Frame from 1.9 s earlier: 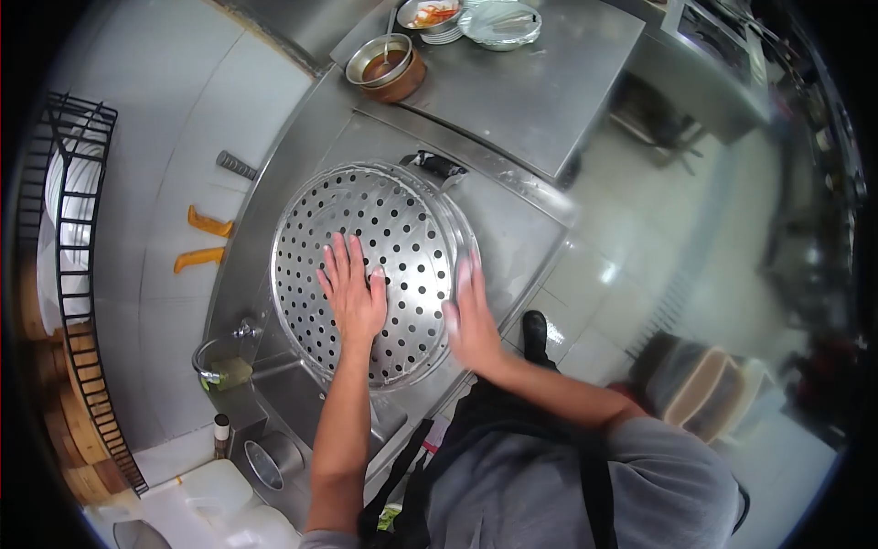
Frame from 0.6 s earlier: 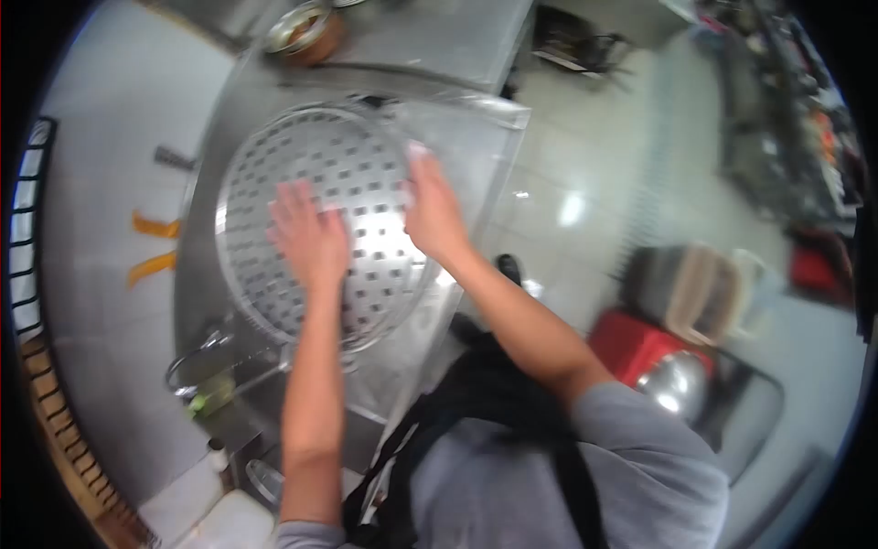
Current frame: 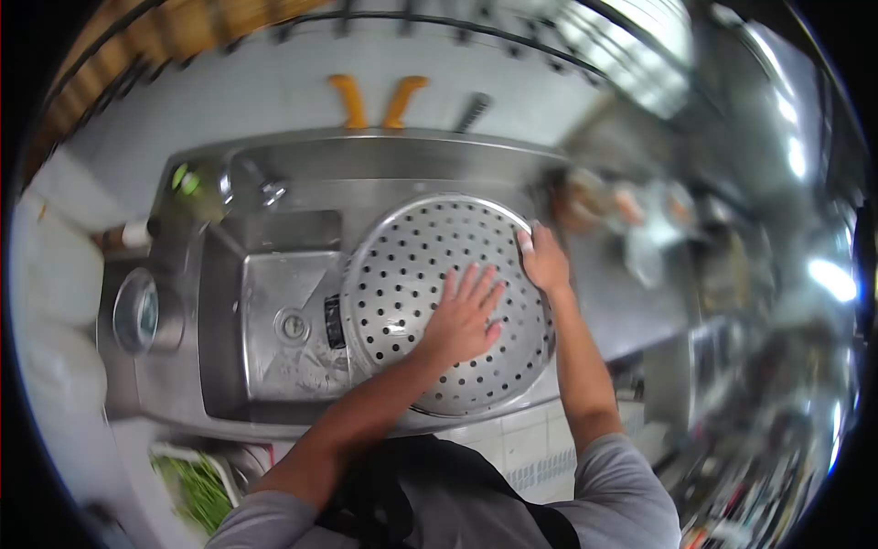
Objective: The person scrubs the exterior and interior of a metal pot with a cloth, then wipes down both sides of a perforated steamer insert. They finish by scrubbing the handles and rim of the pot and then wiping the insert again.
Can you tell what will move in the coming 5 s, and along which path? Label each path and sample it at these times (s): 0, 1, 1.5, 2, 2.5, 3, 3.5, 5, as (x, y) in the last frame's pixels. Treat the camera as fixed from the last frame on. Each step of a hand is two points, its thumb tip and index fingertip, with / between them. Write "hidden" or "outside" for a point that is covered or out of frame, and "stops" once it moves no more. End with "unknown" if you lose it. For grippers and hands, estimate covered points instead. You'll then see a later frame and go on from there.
perforated metal steamer pot: (447, 302) (462, 306) (478, 329) (475, 326) (432, 310) (391, 334) (465, 387) (567, 410)
dark scouring pad: hidden (545, 348) (550, 364) (503, 383) (444, 401) (414, 374) (529, 410) hidden
left hand: (495, 317)/(496, 275) (501, 309)/(502, 271) (452, 345)/(474, 313) (454, 347)/(475, 314) (328, 296)/(338, 304) (316, 341)/(314, 354) (385, 407)/(371, 401) (467, 452)/(459, 440)
right hand: (522, 230)/(534, 222) (520, 351)/(558, 344) (528, 363)/(564, 360) (473, 391)/(507, 380) (449, 431)/(447, 401) (402, 397)/(419, 359) (495, 423)/(557, 402) (511, 421)/(580, 365)

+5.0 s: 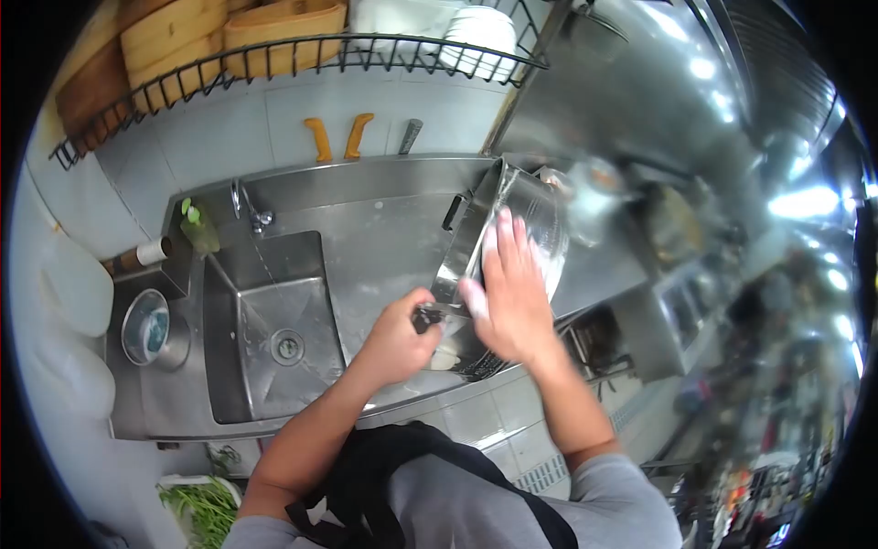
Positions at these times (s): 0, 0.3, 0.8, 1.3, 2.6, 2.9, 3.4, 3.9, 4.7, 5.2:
perforated metal steamer pot: (502, 261) (484, 278) (456, 271) (458, 251) (450, 223) (460, 219) (455, 193) (444, 188) (451, 225) (436, 244)
dark scouring pad: hidden hidden hidden hidden hidden hidden (463, 198) (443, 209) hidden hidden
left hand: (441, 323)/(433, 314) (443, 353)/(437, 343) (423, 365)/(418, 350) (432, 320)/(429, 305) (397, 328)/(396, 313) (401, 327)/(400, 314) (399, 298)/(395, 288) (416, 261)/(411, 247) (409, 281)/(410, 284) (387, 322)/(383, 323)
right hand: (465, 280)/(497, 224) (473, 205)/(518, 178) (481, 162)/(513, 180) (491, 202)/(508, 176) (467, 174)/(500, 149) (437, 188)/(486, 157) (411, 235)/(445, 190) (387, 241)/(428, 204) (452, 150)/(481, 132) (438, 125)/(468, 149)

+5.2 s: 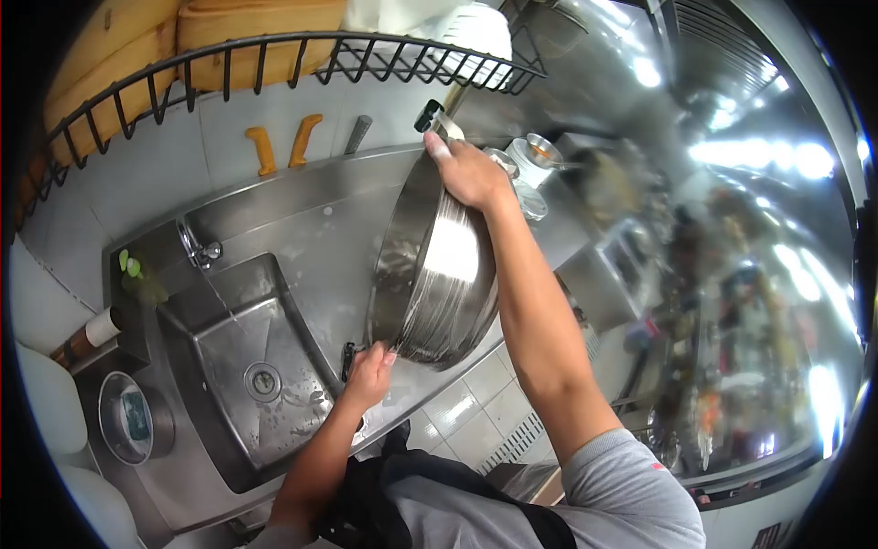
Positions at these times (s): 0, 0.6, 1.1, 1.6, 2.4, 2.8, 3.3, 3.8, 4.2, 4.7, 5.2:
perforated metal steamer pot: (436, 261) (448, 271) (456, 267) (460, 273) (470, 303) (485, 288) (513, 286) (484, 318) (460, 341) (465, 342) (499, 345)
dark scouring pad: hidden hidden (477, 284) (467, 295) (533, 207) (537, 227) hidden hidden hidden hidden hidden
left hand: (394, 345)/(388, 346) (416, 345)/(405, 349) (428, 358)/(419, 357) (429, 363)/(420, 362) (419, 359)/(414, 344) (429, 290)/(444, 275) (508, 232)/(505, 225) (493, 389)/(491, 380) (459, 420)/(461, 408) (524, 382)/(506, 342) (511, 424)/(507, 377)
right hand: (432, 136)/(452, 155) (422, 253)/(467, 195) (409, 346)/(455, 278) (405, 349)/(450, 288) (484, 221)/(505, 196) (534, 252)/(542, 226) (554, 254)/(555, 228) (523, 331)/(520, 319) (488, 381)/(485, 370) (493, 384)/(488, 373) (509, 389)/(506, 369)

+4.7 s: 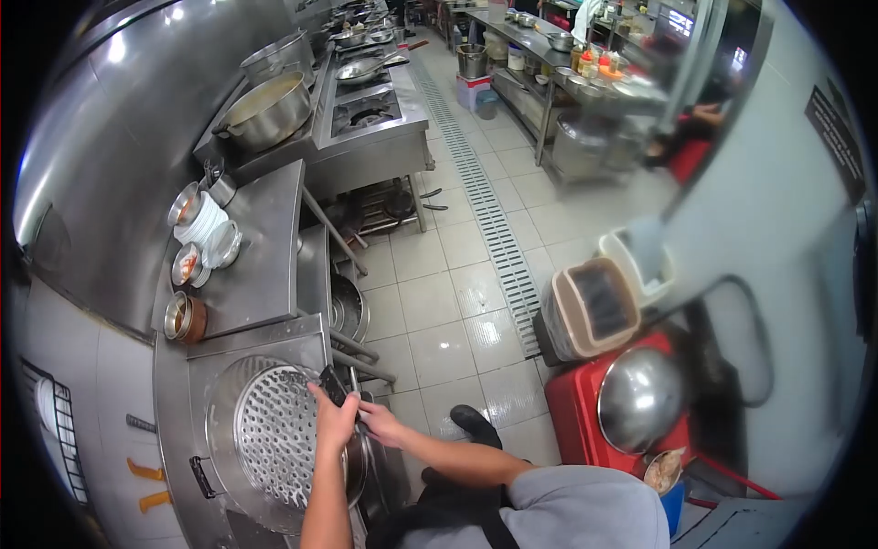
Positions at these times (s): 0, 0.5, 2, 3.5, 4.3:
perforated metal steamer pot: (283, 442) (285, 422) (286, 416) (305, 393) (303, 401)
left hand: (350, 393)/(308, 384) (379, 446)/(330, 418) (373, 464)/(324, 416) (364, 399)/(347, 383) (355, 463)/(346, 450)
right hand: (353, 409)/(349, 398) (358, 404)/(342, 389) (311, 369)/(297, 357) (377, 422)/(369, 389) (309, 334)/(298, 328)

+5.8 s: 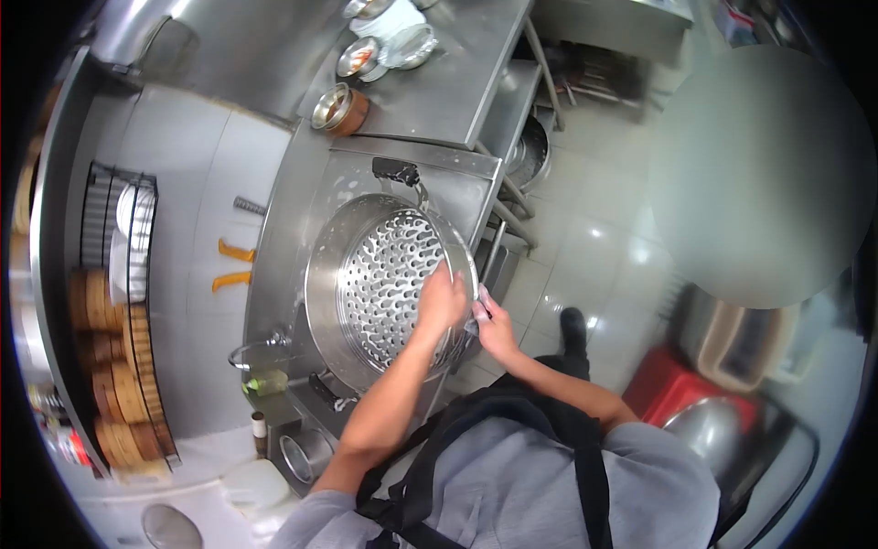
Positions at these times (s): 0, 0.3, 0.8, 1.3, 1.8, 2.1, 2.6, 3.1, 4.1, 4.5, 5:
perforated metal steamer pot: (391, 292) (362, 321) (284, 362) (261, 396) (285, 440) (289, 431) (308, 397) (306, 396) (308, 398) (310, 397) (317, 390)
dark scouring pad: (481, 307) (439, 312) (342, 319) (283, 371) (269, 400) (269, 393) (283, 361) (302, 376) (305, 377) (300, 371) (336, 368)
left hand: (458, 274)/(452, 265) (392, 378)/(381, 383) (299, 405)/(298, 401) (264, 418)/(268, 418) (276, 454)/(284, 454) (272, 438)/(283, 441) (296, 412)/(306, 415) (300, 389)/(306, 390) (303, 399)/(307, 389) (311, 396)/(312, 387) (329, 390)/(330, 387)
right hand: (475, 301)/(480, 282) (407, 235)/(410, 229) (335, 321)/(326, 290) (285, 374)/(263, 359) (289, 406)/(270, 405) (279, 393)/(265, 391) (289, 360)/(283, 362) (313, 383)/(300, 376) (319, 388)/(303, 380) (311, 380)/(298, 371) (336, 364)/(334, 363)

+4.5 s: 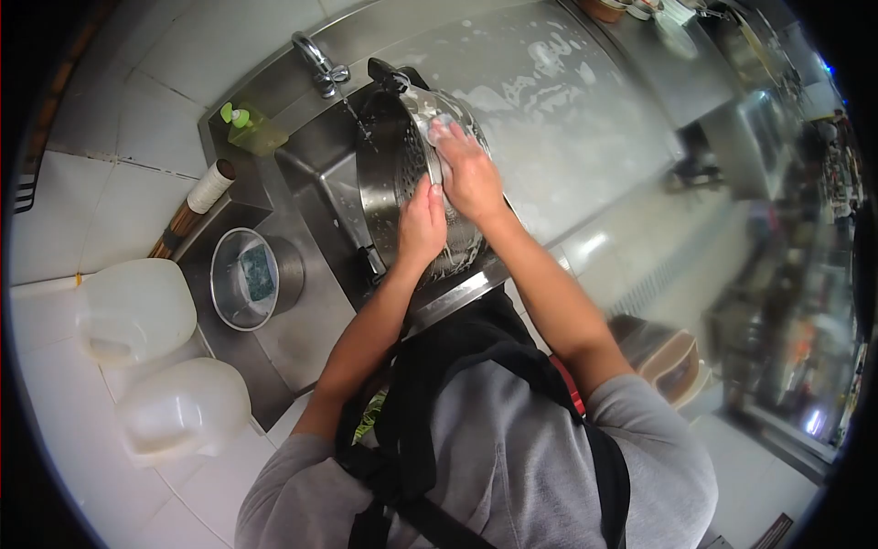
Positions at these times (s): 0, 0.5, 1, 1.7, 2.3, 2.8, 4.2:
perforated metal steamer pot: (420, 184) (426, 180) (436, 169) (433, 167) (427, 171) (421, 177) (418, 183)
dark scouring pad: (442, 136) (526, 175) (501, 128) (458, 93) (455, 94) (461, 97) (444, 95)
left hand: (438, 183)/(439, 171) (464, 192)/(457, 189) (478, 182)/(467, 181) (447, 123)/(437, 132) (450, 124)/(438, 134) (450, 128)/(439, 137) (452, 132)/(442, 140)
right hand: (449, 161)/(438, 134) (540, 172)/(535, 168) (501, 121)/(506, 111) (447, 100)/(450, 87) (435, 97)/(440, 87) (437, 99)/(445, 89) (433, 105)/(449, 88)

